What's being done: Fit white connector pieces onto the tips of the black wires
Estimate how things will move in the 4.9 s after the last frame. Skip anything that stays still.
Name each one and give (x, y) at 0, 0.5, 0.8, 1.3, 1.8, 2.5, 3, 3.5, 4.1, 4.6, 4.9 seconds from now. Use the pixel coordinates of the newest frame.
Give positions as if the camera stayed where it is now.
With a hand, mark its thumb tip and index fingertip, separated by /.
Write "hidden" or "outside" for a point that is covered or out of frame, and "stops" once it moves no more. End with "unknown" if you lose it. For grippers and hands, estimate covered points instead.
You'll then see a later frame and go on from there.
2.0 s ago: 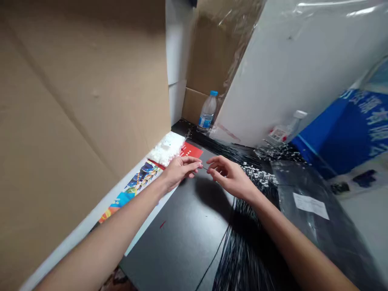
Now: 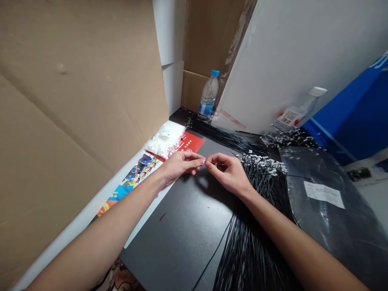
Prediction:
thin black wire: (255, 171) (254, 171) (253, 170) (254, 170) (294, 89) (267, 162) hidden hidden hidden hidden hidden
small white connector: (204, 162) (204, 163) (204, 161) (204, 163) (283, 88) (261, 158) hidden hidden hidden hidden hidden
thin black wire: hidden hidden hidden hidden hidden hidden hidden (199, 128) (200, 115) (225, 107) (209, 157)
left hand: (206, 163)/(205, 162) (205, 163)/(205, 163) (205, 161)/(204, 160) (206, 161)/(205, 160) (208, 159)/(208, 154) (178, 148)/(179, 149) (176, 151)/(177, 153) (170, 149)/(172, 151) (180, 150)/(182, 150) (202, 153)/(202, 149) (207, 156)/(207, 154)
right hand: (205, 164)/(206, 167) (206, 165)/(206, 167) (205, 162)/(205, 164) (207, 163)/(207, 165) (287, 135)/(279, 138) (260, 163)/(265, 167) (240, 145)/(246, 146) (197, 130)/(197, 129) (198, 117)/(197, 117) (229, 111)/(220, 112) (212, 161)/(205, 157)

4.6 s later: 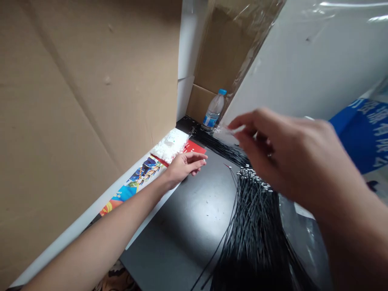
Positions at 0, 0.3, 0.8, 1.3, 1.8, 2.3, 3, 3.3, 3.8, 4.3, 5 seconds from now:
thin black wire: (239, 129) (214, 167) (268, 212) (270, 215) (274, 222) (273, 220) (271, 217) (272, 217) (272, 217) (272, 215) (271, 211)
small white connector: (206, 161) (210, 165) (209, 166) (208, 170) (208, 173) stops
left hand: (208, 163)/(207, 159) (213, 166)/(211, 164) (210, 167)/(210, 165) (207, 167)/(208, 164) (209, 171)/(208, 169) (208, 174)/(208, 173) stops
right hand: (244, 134)/(233, 131) (217, 171)/(210, 167) (213, 169)/(213, 173) (212, 170)/(212, 172) (212, 173)/(211, 176) (211, 176)/(210, 176) stops

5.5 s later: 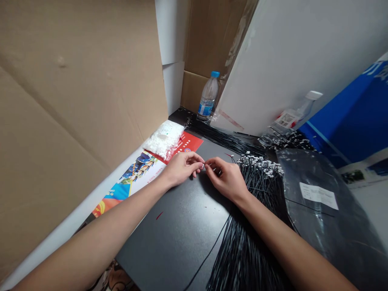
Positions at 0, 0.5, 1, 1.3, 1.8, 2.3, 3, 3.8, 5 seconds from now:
thin black wire: (272, 193) (272, 191) (272, 176) (273, 177) (271, 177) (269, 179) (264, 179) (268, 178) (269, 182)
right hand: (207, 167)/(205, 167) (206, 167)/(204, 165) (206, 164)/(206, 166) (207, 165)/(207, 167) (207, 165)/(208, 167) (206, 165)/(207, 163) (208, 164)/(205, 158) (207, 164)/(206, 164) (207, 164)/(208, 167)

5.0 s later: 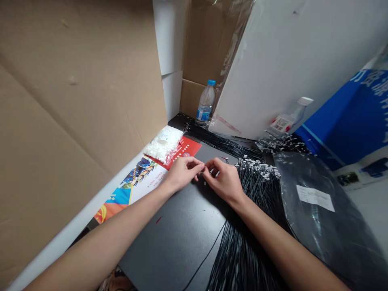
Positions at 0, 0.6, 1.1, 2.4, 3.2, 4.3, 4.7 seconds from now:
thin black wire: (264, 184) (265, 191) (271, 200) (278, 212) (278, 213) (276, 208) (276, 206)
left hand: (203, 166)/(204, 168) (205, 164)/(207, 159) (207, 186)/(206, 186) (204, 167)/(204, 165) stops

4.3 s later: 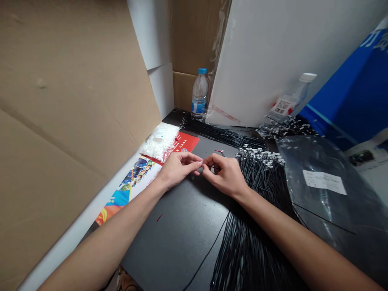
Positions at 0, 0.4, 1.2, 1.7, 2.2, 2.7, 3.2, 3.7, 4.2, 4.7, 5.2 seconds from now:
thin black wire: (280, 197) (280, 195) (280, 194) (278, 192) (278, 193) (274, 188) (276, 187) (279, 189) (276, 187) (306, 196) outside
small white connector: (202, 164) (201, 163) (202, 165) (203, 165) (202, 166) (202, 166) (202, 166) (203, 164) (203, 164) (218, 144) (385, 78)
left hand: (202, 165)/(202, 163) (202, 162)/(201, 160) (203, 166)/(203, 164) (204, 165)/(202, 162) (203, 166)/(202, 164) (205, 167)/(203, 164) (204, 167)/(202, 164) (203, 165)/(203, 163) (206, 164)/(203, 168) (203, 155)/(201, 151) (165, 147)/(173, 145)
right hand: (204, 166)/(206, 170) (205, 164)/(206, 165) (205, 166)/(206, 169) (204, 166)/(207, 170) (204, 168)/(208, 170) (204, 167)/(205, 170) (205, 167)/(204, 170) (206, 166)/(206, 168) (206, 165)/(206, 169) (219, 147)/(219, 150) (373, 91)/outside

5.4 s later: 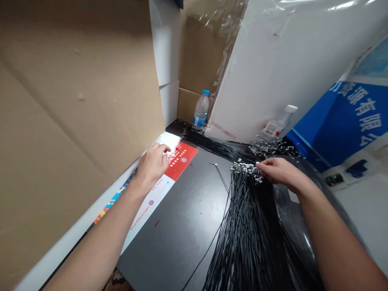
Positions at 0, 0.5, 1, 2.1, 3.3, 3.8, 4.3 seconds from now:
thin black wire: hidden hidden hidden (193, 134) (200, 161) (210, 148) (240, 130)
left hand: (164, 155)/(170, 153) (172, 159)/(175, 158) (161, 156)/(168, 158) (168, 157)/(168, 160) (197, 161)/(196, 160) (197, 161)/(196, 160) (199, 164)/(199, 164)
right hand: (256, 165)/(260, 170) (258, 169)/(261, 178) (220, 155)/(223, 156) (191, 136)/(191, 137) (199, 162)/(199, 165) (215, 146)/(214, 148) (232, 149)/(224, 146)

